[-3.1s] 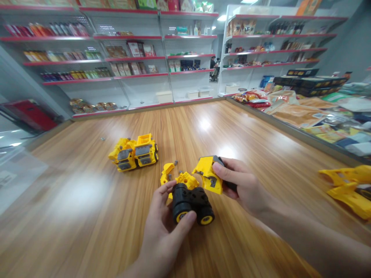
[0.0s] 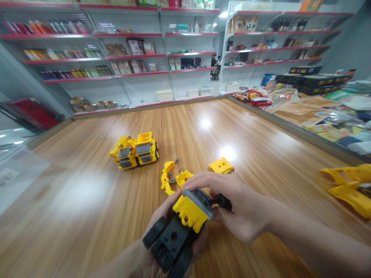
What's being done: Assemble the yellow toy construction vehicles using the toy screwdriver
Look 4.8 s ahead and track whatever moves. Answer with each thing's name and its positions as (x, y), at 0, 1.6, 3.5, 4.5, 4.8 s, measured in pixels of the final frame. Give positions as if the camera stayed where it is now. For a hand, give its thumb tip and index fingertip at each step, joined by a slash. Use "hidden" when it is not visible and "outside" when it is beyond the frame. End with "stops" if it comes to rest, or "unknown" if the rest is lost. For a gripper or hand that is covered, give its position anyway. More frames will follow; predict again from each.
black wheeled toy chassis: (173, 239) (190, 193) (133, 241) (169, 185) (182, 183)
yellow cab with gray roof: (194, 209) hidden (169, 261) (188, 191) (179, 208)
black toy screwdriver: (223, 202) hidden (187, 204) (214, 177) (224, 167)
left hand: (186, 186)/(205, 220) (184, 211)/(189, 189) (136, 230)/(160, 225) (169, 190)/(190, 190) (184, 191)/(184, 179)
right hand: (216, 216)/(189, 193) (194, 213)/(188, 189) (194, 203)/(180, 196) (201, 192)/(196, 192) (214, 163)/(208, 165)

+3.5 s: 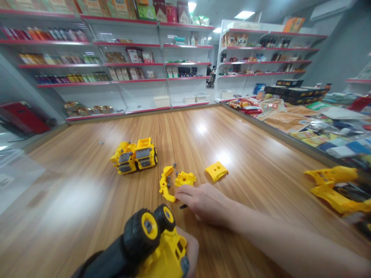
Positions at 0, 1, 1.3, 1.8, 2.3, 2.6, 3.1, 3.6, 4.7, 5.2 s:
black wheeled toy chassis: (136, 239) (169, 187) (180, 186) (184, 190) (183, 190) (185, 191) (184, 188) (184, 190) (182, 187) (191, 182)
yellow cab with gray roof: (169, 256) (187, 192) (178, 209) (173, 206) (171, 206) (172, 206) (172, 209) (172, 209) (166, 194) (178, 197)
black toy screwdriver: (185, 206) (210, 179) (218, 170) (205, 191) (201, 192) (203, 195) (205, 184) (205, 189) (200, 184) (203, 176)
small gray screw: hidden hidden hidden (188, 185) (188, 190) (190, 194) (184, 188) hidden hidden hidden
left hand: (139, 229)/(161, 224) (169, 192)/(188, 192) (183, 192)/(182, 182) (191, 196)/(177, 181) (190, 197)/(177, 188) (192, 200)/(178, 189) (187, 198)/(177, 189) (188, 201)/(179, 188) (190, 201)/(173, 184) (185, 200)/(177, 187)
right hand: (191, 205)/(178, 199) (198, 195)/(194, 195) (209, 166)/(204, 168) (195, 193)/(190, 183) (196, 195)/(192, 192) (198, 194)/(193, 195) (205, 186)/(201, 187) (202, 190)/(198, 194) (202, 189)/(195, 184) (208, 179)/(197, 176)

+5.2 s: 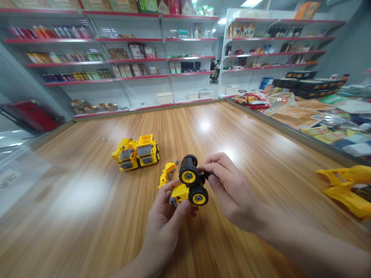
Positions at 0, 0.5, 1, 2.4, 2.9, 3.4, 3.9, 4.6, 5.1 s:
black wheeled toy chassis: (193, 181) (187, 183) (183, 196) (184, 212) (185, 209) (194, 200) (196, 200) (195, 189) (196, 189)
yellow cab with gray roof: (179, 196) (180, 203) (182, 218) hidden hidden (189, 219) (189, 218) (183, 207) (183, 204)
black toy screwdriver: (206, 175) (206, 172) (200, 184) hidden (200, 204) (208, 181) (214, 181) (206, 181) (207, 181)
left hand: (187, 199)/(179, 185) (189, 205)/(187, 192) (196, 220)/(194, 207) (209, 227)/(207, 201) (208, 225)/(203, 200) (209, 222)/(201, 211) (209, 222)/(201, 202) (192, 200)/(185, 193) (187, 200)/(184, 196)
right hand: (212, 178)/(199, 174) (212, 177)/(202, 160) (210, 190)/(197, 170) (207, 218)/(186, 207) (203, 215)/(195, 204) (209, 182)/(203, 183) (207, 181)/(209, 188) (208, 173)/(215, 185) (209, 171)/(215, 183)

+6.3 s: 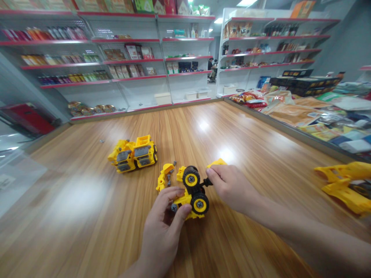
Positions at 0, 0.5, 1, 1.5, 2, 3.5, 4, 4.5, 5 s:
black wheeled toy chassis: (197, 190) (197, 190) (197, 191) (197, 191) (197, 190) (197, 182) (195, 189) (201, 205) (202, 218)
yellow cab with gray roof: (183, 205) (183, 206) (183, 206) (183, 206) (183, 206) (182, 200) (181, 209) (193, 220) (182, 212)
black toy screwdriver: (208, 181) (208, 183) (209, 182) (209, 182) (209, 182) (210, 177) (207, 185) (213, 168) (209, 173)
left hand: (187, 202)/(184, 195) (185, 205)/(184, 195) (185, 206)/(183, 196) (185, 207)/(183, 195) (185, 206)/(183, 195) (186, 209)/(175, 186) (186, 215)/(178, 195) (198, 229)/(196, 203) (176, 223)/(178, 191)
right hand: (208, 169)/(215, 186) (208, 169)/(217, 186) (208, 168)/(215, 187) (208, 169)/(214, 187) (208, 169)/(213, 187) (210, 165)/(209, 181) (205, 171)/(210, 190) (207, 168)/(209, 170) (204, 174)/(200, 172)

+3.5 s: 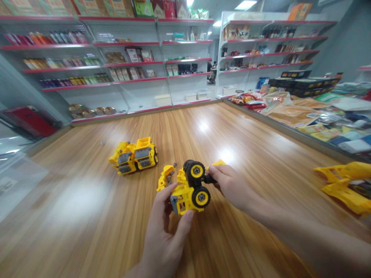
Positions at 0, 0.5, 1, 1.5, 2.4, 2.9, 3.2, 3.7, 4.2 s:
black wheeled toy chassis: (197, 183) (195, 190) (201, 206) (203, 220) (201, 221) (202, 220) (204, 217) (198, 203) (195, 215)
yellow cab with gray roof: (183, 202) (181, 210) (193, 221) (183, 213) (181, 213) (182, 214) (183, 213) (179, 203) (176, 203)
black toy screwdriver: (210, 178) (207, 186) (213, 169) (209, 174) hidden hidden hidden (221, 170) (213, 198)
flat yellow deck plate: (219, 164) (219, 164) (219, 164) (219, 164) (219, 164) (219, 164) (216, 169) (212, 169) (199, 202)
yellow square mounting block: (181, 175) (181, 175) (181, 175) (181, 175) (189, 176) (198, 187) (194, 183) stops
left hand: (187, 210)/(176, 188) (187, 216)/(178, 196) (199, 230)/(196, 204) (176, 224)/(178, 193) (174, 223)/(181, 200) (183, 227)/(187, 205) (183, 225)/(189, 203) (182, 215)/(178, 193) (181, 210)/(176, 192)
right hand: (210, 167)/(210, 182) (206, 172)/(210, 191) (207, 169)/(209, 171) (205, 176)/(200, 174) (204, 190)/(191, 177) (202, 195)/(197, 183) (219, 173)/(211, 164) (211, 173)/(214, 167) (202, 218)/(193, 197)

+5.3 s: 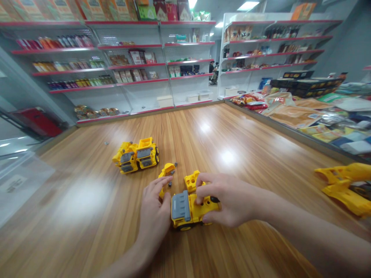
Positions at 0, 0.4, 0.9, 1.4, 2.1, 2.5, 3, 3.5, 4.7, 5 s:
black wheeled toy chassis: (194, 225) (198, 228) (209, 237) (208, 239) (207, 239) (208, 239) (207, 249) (207, 244) (202, 206) (184, 195)
yellow cab with gray roof: (181, 208) (186, 213) (195, 225) (194, 226) (193, 227) (193, 227) (193, 237) (192, 234) (179, 204) (169, 206)
black toy screwdriver: (214, 199) (218, 197) (224, 198) (223, 199) (223, 200) (222, 200) (221, 203) (215, 200) (225, 175) (224, 184)
flat yellow deck plate: (203, 207) (207, 207) (215, 213) (213, 215) (213, 216) (213, 216) (212, 221) (211, 223) (198, 188) (192, 169)
yellow excavator arm: (166, 171) (167, 173) (168, 176) (174, 176) (177, 184) (174, 182) (175, 179) (175, 179) (175, 179) hidden
small gray screw: (170, 183) (170, 183) (170, 183) (170, 183) (170, 183) (178, 189) (188, 197) (185, 200) (203, 168) (200, 178)
left hand: (169, 190)/(173, 179) (170, 192)/(177, 182) (176, 197)/(173, 181) (172, 197)/(175, 181) (177, 195)/(179, 182) (179, 196)/(185, 187) (182, 196)/(184, 197) (179, 205)/(183, 203) (192, 205)/(187, 193) (169, 182)/(183, 179)
right hand: (208, 221)/(202, 208) (214, 221)/(206, 209) (227, 224)/(214, 211) (224, 228)/(212, 212) (223, 226)/(211, 213) (224, 227)/(210, 214) (223, 232)/(211, 219) (195, 209)/(183, 194) (205, 172)/(206, 170) (202, 186)/(204, 181)

